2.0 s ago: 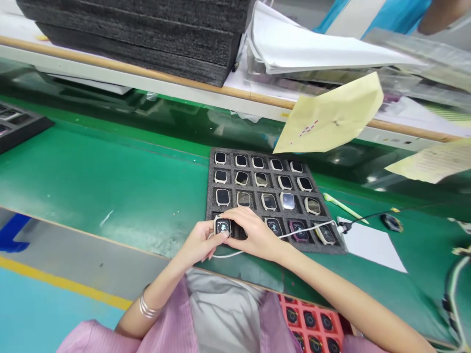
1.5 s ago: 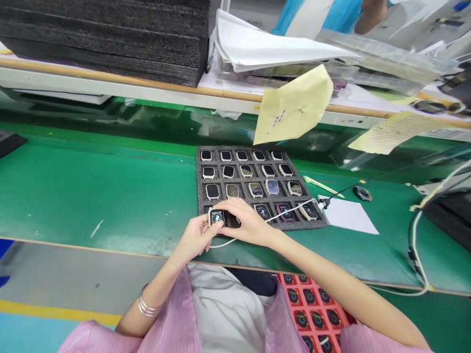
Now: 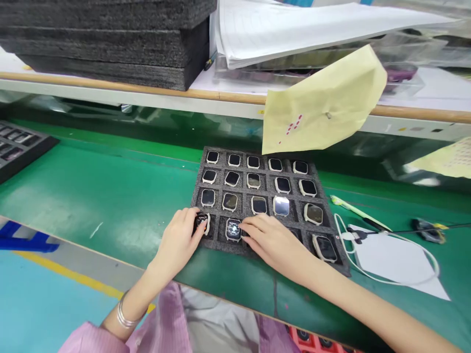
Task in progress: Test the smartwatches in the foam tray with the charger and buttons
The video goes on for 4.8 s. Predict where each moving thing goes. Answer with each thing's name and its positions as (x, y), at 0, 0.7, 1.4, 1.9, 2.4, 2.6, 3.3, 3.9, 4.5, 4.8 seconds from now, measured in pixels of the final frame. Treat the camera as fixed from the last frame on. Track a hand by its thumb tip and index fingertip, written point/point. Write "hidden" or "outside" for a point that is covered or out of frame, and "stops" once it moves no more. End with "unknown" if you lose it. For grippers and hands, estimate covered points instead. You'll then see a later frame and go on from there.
silver square smartwatch: (202, 223) (212, 219) (215, 229) (218, 225) (217, 226) (217, 226) (217, 228) (217, 232) (215, 229) (215, 228)
silver square smartwatch: (233, 229) (226, 229) (248, 221) (243, 218) (246, 222) (246, 223) (244, 224) (244, 228) stops
left hand: (204, 222)/(204, 215) (221, 217)/(221, 219) (230, 233)/(223, 224) (234, 230)/(226, 220) (233, 229)/(227, 216) (232, 229)/(227, 216) (231, 233)/(227, 218) (231, 237)/(229, 222) (228, 235)/(226, 219) (227, 234)/(225, 218)
right hand: (245, 234)/(239, 230) (226, 235)/(226, 227) (246, 220)/(246, 216) (246, 215)/(236, 204) (250, 223)/(241, 211) (252, 223)/(239, 212) (250, 225)/(237, 211) (248, 228)/(236, 217) (250, 231)/(236, 217) (249, 232)/(236, 218)

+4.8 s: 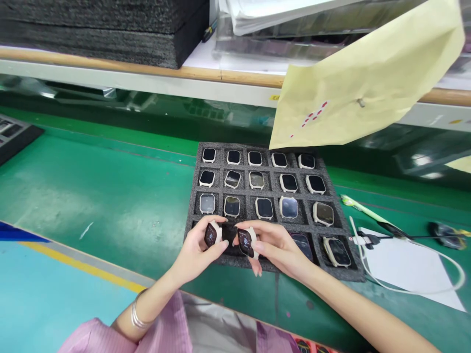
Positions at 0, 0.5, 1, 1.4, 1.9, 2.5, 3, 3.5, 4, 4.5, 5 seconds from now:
silver square smartwatch: (213, 233) (213, 235) (212, 234) (211, 235) (214, 232) (218, 238) (212, 237) (219, 238) stops
left hand: (227, 241)/(224, 222) (227, 242)/(225, 223) (227, 240)/(224, 222) (227, 241)/(223, 224) (218, 240)/(220, 216) (219, 242)/(223, 219) (227, 242)/(222, 224) (232, 245)/(231, 225) (231, 249)/(231, 227) (229, 250)/(231, 231) (230, 249)/(229, 226)
right hand: (252, 243)/(238, 225) (251, 240)/(236, 225) (253, 242)/(238, 224) (252, 241)/(235, 225) (253, 235)/(240, 213) (249, 241)/(238, 216) (248, 245)/(237, 222) (251, 248)/(238, 222) (251, 250)/(237, 226) stops

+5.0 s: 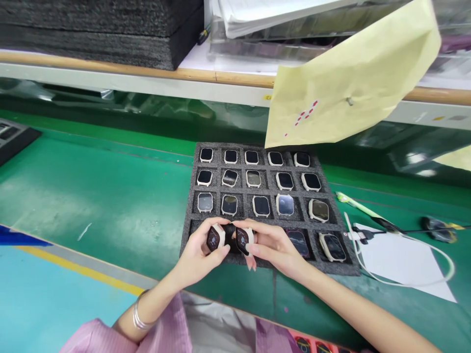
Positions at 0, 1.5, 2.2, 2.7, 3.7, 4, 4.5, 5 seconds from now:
left hand: (227, 246)/(226, 223) (227, 244)/(225, 224) (214, 237)/(219, 214) (217, 239)/(221, 216) (225, 245)/(223, 226) (223, 247)/(225, 227) stops
right hand: (246, 246)/(233, 223) (247, 247)/(234, 223) (250, 236)/(240, 216) (249, 235)/(238, 214) (249, 247)/(234, 222) (250, 248)/(236, 223) stops

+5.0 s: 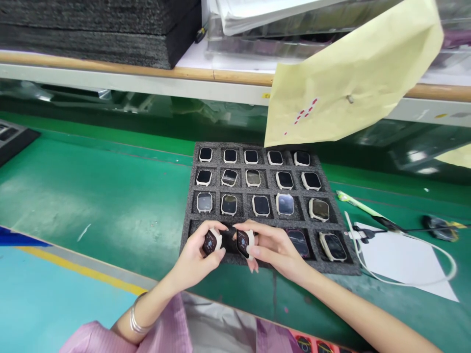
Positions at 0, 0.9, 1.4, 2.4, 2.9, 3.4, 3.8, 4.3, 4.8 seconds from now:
left hand: (223, 248)/(224, 231) (222, 245)/(222, 229) (221, 247)/(222, 230) (212, 241)/(218, 219) (220, 245)/(218, 221) (229, 244)/(226, 228) (231, 246)/(227, 234) (230, 244)/(225, 230) (228, 245)/(226, 228)
right hand: (249, 249)/(236, 227) (247, 248)/(235, 226) (249, 248)/(237, 225) (248, 238)/(236, 214) (246, 241)/(235, 216) (248, 251)/(235, 226) stops

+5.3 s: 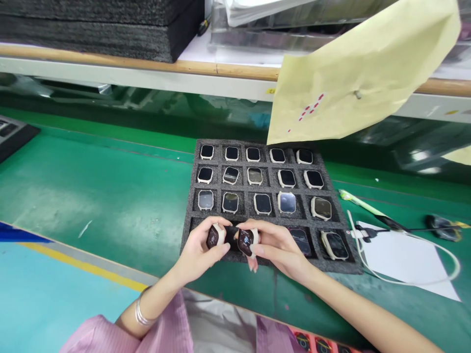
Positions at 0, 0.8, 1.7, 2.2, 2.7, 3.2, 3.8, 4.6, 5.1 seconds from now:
silver square smartwatch: (247, 242) (245, 242) (246, 233) (249, 235) (244, 234) (245, 241) stops
left hand: (230, 243)/(228, 226) (229, 243)/(227, 228) (226, 241)/(224, 217) (217, 238)/(222, 216) (227, 243)/(220, 225) (226, 246)/(223, 232) stops
right hand: (251, 248)/(239, 226) (251, 250)/(238, 227) (253, 237)/(240, 212) (251, 239)/(242, 212) (251, 239)/(240, 217) (250, 251)/(236, 223) (250, 251)/(237, 227) stops

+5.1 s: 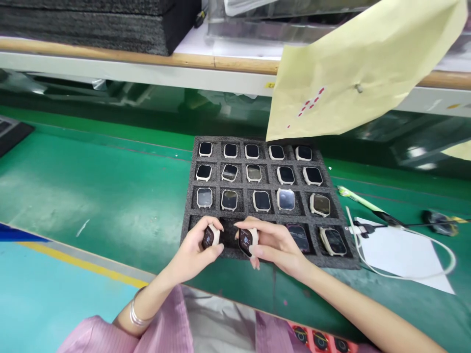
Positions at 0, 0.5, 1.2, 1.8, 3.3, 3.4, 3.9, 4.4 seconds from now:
silver square smartwatch: (210, 236) (211, 238) (209, 238) (214, 233) (215, 228) (215, 227) (217, 233) (218, 236)
silver square smartwatch: (248, 241) (247, 240) (247, 239) (249, 236) (248, 231) (248, 230) (249, 239) (250, 239)
left hand: (222, 244)/(221, 231) (222, 245)/(220, 233) (223, 243)/(218, 234) (213, 234)/(219, 214) (230, 229)/(220, 221) (229, 230)/(220, 221) (228, 237)/(222, 228) (229, 241)/(223, 231)
right hand: (251, 249)/(238, 226) (251, 247)/(238, 224) (252, 246)/(238, 221) (251, 236)/(238, 214) (252, 238)/(241, 214) (254, 236)/(241, 212) (254, 243)/(240, 221) (255, 243)/(238, 220)

